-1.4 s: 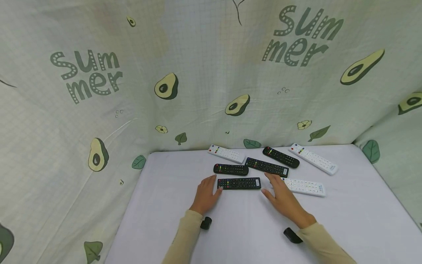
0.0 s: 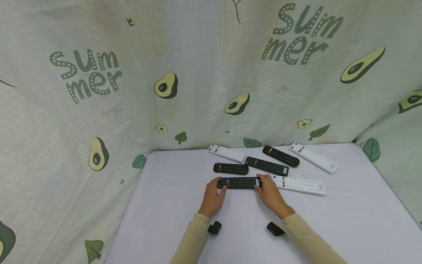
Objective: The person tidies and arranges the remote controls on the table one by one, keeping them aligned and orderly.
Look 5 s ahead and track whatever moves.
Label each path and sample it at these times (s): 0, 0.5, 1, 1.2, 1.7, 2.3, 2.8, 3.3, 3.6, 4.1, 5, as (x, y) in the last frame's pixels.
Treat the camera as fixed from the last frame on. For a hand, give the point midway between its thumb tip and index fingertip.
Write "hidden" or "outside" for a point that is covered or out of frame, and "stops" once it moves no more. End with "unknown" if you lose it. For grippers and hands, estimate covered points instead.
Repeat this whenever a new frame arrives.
long black remote with white label: (239, 183) (236, 185) (231, 191) (227, 194) (215, 200) (202, 206) (196, 207) (191, 207) (188, 208) (186, 206) (183, 203)
left hand: (224, 184) (216, 181) (210, 183) (207, 184) (199, 185) (191, 185) (188, 187) (186, 188) (185, 189) (185, 187) (190, 183)
right hand: (259, 182) (258, 188) (251, 198) (246, 202) (229, 213) (209, 220) (201, 221) (193, 222) (190, 224) (186, 222) (197, 216)

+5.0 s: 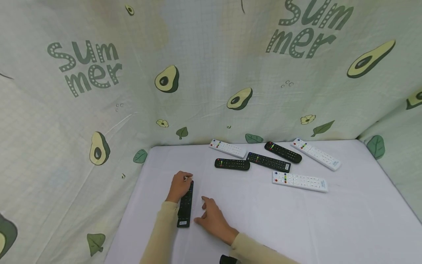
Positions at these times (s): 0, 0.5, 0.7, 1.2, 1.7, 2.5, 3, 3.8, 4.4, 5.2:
rounded black remote: (232, 164) (232, 164) (232, 164) (232, 164) (232, 164) (232, 168) (231, 171) (232, 181) (228, 194) (214, 204)
left hand: (191, 179) (208, 175) (212, 173) (215, 169) (217, 168) (218, 169) (214, 168) (214, 175) (213, 181) (211, 184)
right hand: (198, 212) (232, 185) (244, 178) (251, 169) (249, 169) (249, 171) (249, 177) (249, 191) (240, 207) (219, 219)

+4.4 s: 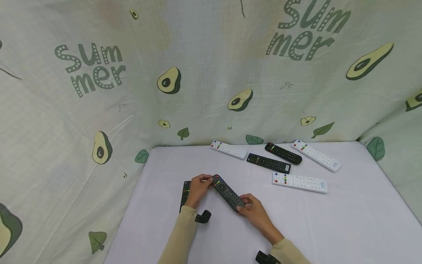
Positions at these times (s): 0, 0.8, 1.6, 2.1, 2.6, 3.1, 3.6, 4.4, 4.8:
rounded black remote: (228, 194) (214, 203) (207, 203) stops
left hand: (213, 181) (211, 184) (208, 183) (206, 185) (206, 186) (208, 183) (214, 169) (212, 153) (212, 151)
right hand: (240, 206) (219, 219) (211, 215) (210, 213) (208, 213) (215, 208) (237, 180) (247, 155) (246, 152)

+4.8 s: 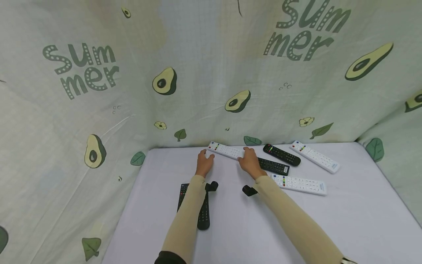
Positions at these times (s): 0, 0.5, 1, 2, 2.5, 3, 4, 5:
white remote with colored buttons: (225, 151) (225, 150) (224, 151) (224, 160) (229, 170) (236, 183) (233, 202) (226, 206)
left hand: (209, 153) (209, 151) (209, 150) (204, 156) (209, 163) (215, 172) (218, 178) (217, 178)
right hand: (244, 153) (244, 154) (243, 157) (241, 166) (247, 180) (254, 197) (244, 219) (232, 222)

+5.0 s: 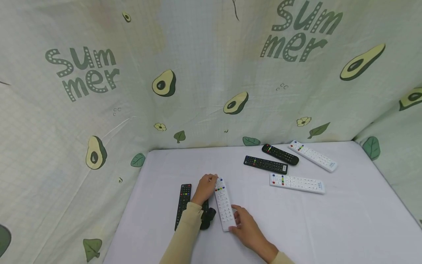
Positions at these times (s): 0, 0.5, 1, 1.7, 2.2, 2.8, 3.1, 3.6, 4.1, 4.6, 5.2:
long white remote with blue logo: (297, 183) (297, 183) (297, 183) (297, 183) (297, 183) (297, 183) (298, 183) (296, 184) (289, 185) (277, 188) (268, 192)
left hand: (216, 178) (221, 182) (222, 182) (244, 178) (265, 183) (273, 184) (278, 183) (279, 183) (267, 180) (255, 178) (246, 179)
right hand: (232, 221) (229, 221) (228, 222) (289, 196) (332, 189) (330, 184) (326, 183) (325, 186) (318, 190) (305, 196) (292, 203)

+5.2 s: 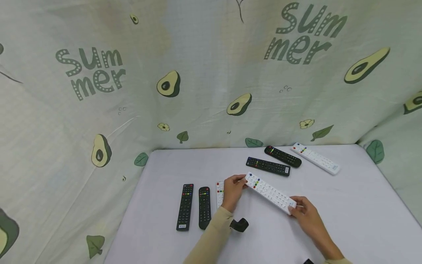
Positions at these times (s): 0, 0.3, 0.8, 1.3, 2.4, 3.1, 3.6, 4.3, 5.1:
long white remote with blue logo: (270, 194) (269, 195) (264, 197) (257, 201) (252, 201) (252, 204) (250, 205) (249, 208) (250, 210)
left hand: (248, 180) (246, 182) (243, 181) (240, 180) (239, 179) (241, 179) (242, 179) (245, 182) (250, 172)
right hand: (294, 205) (292, 207) (286, 213) (275, 220) (267, 224) (264, 224) (262, 225) (259, 226) (287, 191)

